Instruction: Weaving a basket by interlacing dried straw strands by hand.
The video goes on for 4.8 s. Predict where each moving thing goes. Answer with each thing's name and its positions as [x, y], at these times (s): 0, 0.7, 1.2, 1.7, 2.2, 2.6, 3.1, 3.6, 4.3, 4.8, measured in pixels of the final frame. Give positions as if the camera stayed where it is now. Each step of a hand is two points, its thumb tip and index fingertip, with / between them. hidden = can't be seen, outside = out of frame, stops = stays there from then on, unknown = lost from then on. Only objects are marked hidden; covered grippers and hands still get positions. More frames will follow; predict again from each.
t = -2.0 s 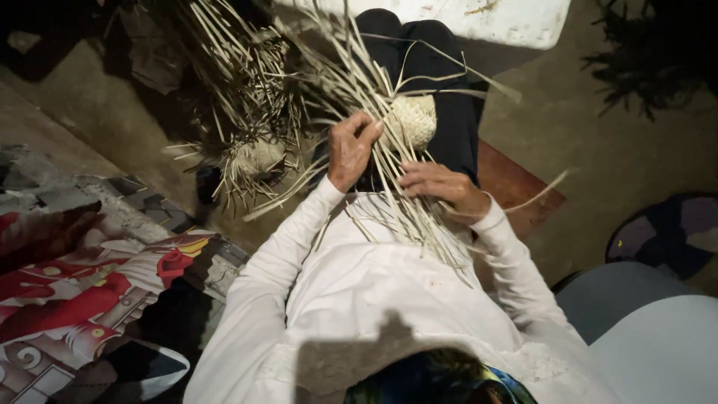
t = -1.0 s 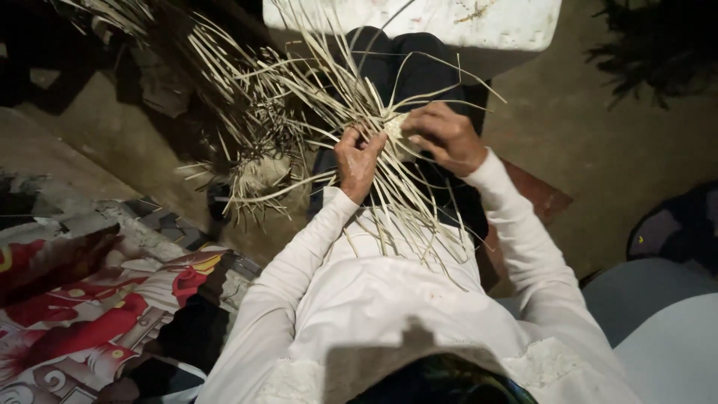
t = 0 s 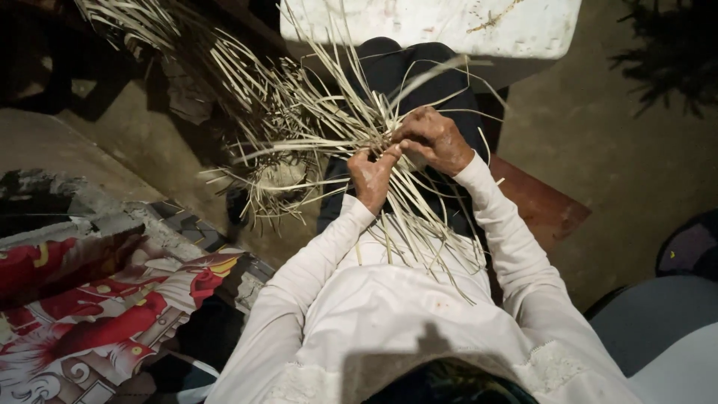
small partly woven straw basket with long loose strands: [406, 144] [407, 144] [413, 150] [404, 155] stops
left hand: [400, 147]/[390, 148] [396, 141]/[387, 138] [395, 139]/[387, 155] [389, 151]/[376, 164] [381, 159]/[373, 169] [377, 161]/[374, 167] [375, 162]/[378, 164] [372, 164]/[375, 160] [382, 164]/[382, 162] [384, 163]/[385, 166]
right hand: [398, 146]/[397, 138] [401, 144]/[403, 140] [344, 251]/[349, 245] [340, 260]/[341, 255] [407, 150]/[403, 141] [381, 172]/[383, 168] [369, 159]/[381, 158] [369, 165]/[378, 163] [384, 166]/[391, 162] [379, 167]/[391, 160]

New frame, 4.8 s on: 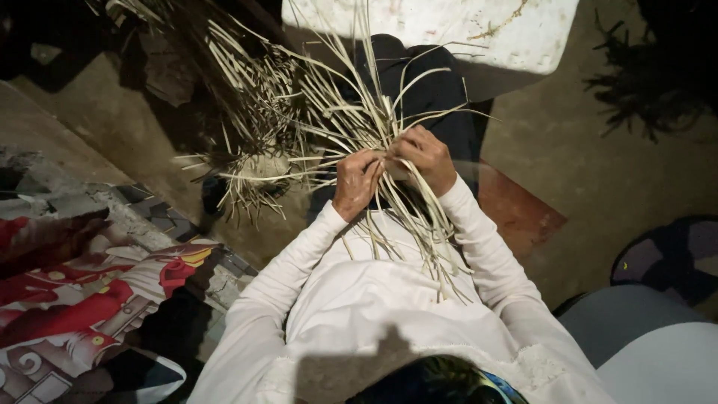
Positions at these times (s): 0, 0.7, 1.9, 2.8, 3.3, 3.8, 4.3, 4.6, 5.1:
left hand: [383, 160]/[385, 163] [385, 159]/[386, 159] [388, 154]/[392, 158] [389, 162]/[389, 171] [392, 160]/[388, 166] [392, 157]/[386, 149] [389, 159]/[389, 148] [388, 151]/[382, 165] [380, 168]/[377, 166]
right hand: [384, 163]/[393, 157] [383, 147]/[393, 149] [390, 146]/[397, 149] [395, 153]/[400, 150] [416, 181]/[401, 177] [402, 153]/[401, 151] [393, 164]/[410, 156] [400, 190]/[400, 186] [402, 154]/[400, 143]

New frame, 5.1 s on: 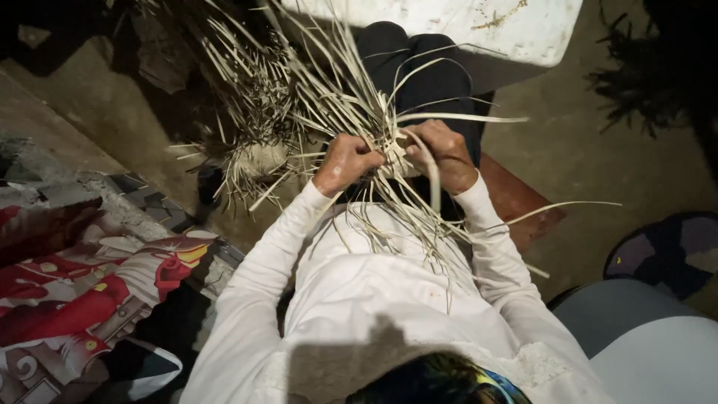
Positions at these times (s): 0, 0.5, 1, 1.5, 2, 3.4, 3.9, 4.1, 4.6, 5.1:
small partly woven straw basket with long loose strands: [403, 154] [400, 153] [401, 153] [400, 152] [401, 150] [403, 151] [404, 152] [405, 150] [405, 152] [411, 129]
left hand: [381, 161]/[378, 159] [375, 161]/[377, 164] [376, 160]/[378, 162] [375, 157]/[380, 153] [383, 157]/[383, 156] [385, 152]/[388, 157] [389, 154]/[390, 164] [386, 152]/[390, 157] [392, 154]/[392, 165] [393, 135]/[401, 131]
right hand: [406, 147]/[404, 136] [389, 166]/[389, 157] [386, 166]/[387, 156] [389, 159]/[393, 153] [389, 172]/[386, 163] [389, 146]/[400, 148] [391, 140]/[405, 146] [392, 145]/[401, 143] [394, 151]/[406, 151] [407, 144]/[407, 137]

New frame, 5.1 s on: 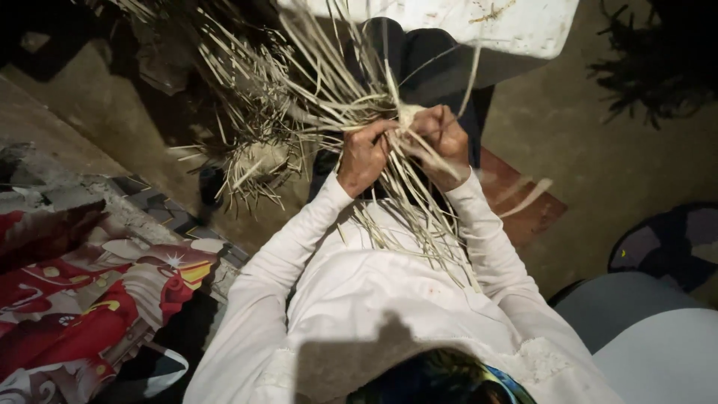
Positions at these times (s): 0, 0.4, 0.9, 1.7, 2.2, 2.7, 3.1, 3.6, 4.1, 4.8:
small partly woven straw basket with long loose strands: [409, 127] [404, 141] [401, 139] [404, 141] [399, 142] [395, 142] [390, 142] [390, 141] [395, 142] [396, 142]
left hand: [391, 133]/[399, 129] [388, 138]/[383, 151] [388, 132]/[381, 135] [386, 134]/[379, 143] [380, 146]/[372, 152] [372, 150]/[372, 155] [369, 151]/[375, 148] [370, 142]/[369, 143] [377, 146]/[379, 146] [380, 140]/[379, 150]
right hand: [405, 142]/[405, 135] [472, 184]/[462, 161] [393, 140]/[395, 133] [416, 169]/[416, 164] [403, 144]/[404, 125] [384, 154]/[384, 145] [371, 150]/[372, 145] [385, 170]/[381, 148] [382, 150]/[387, 142] [387, 162]/[391, 152]

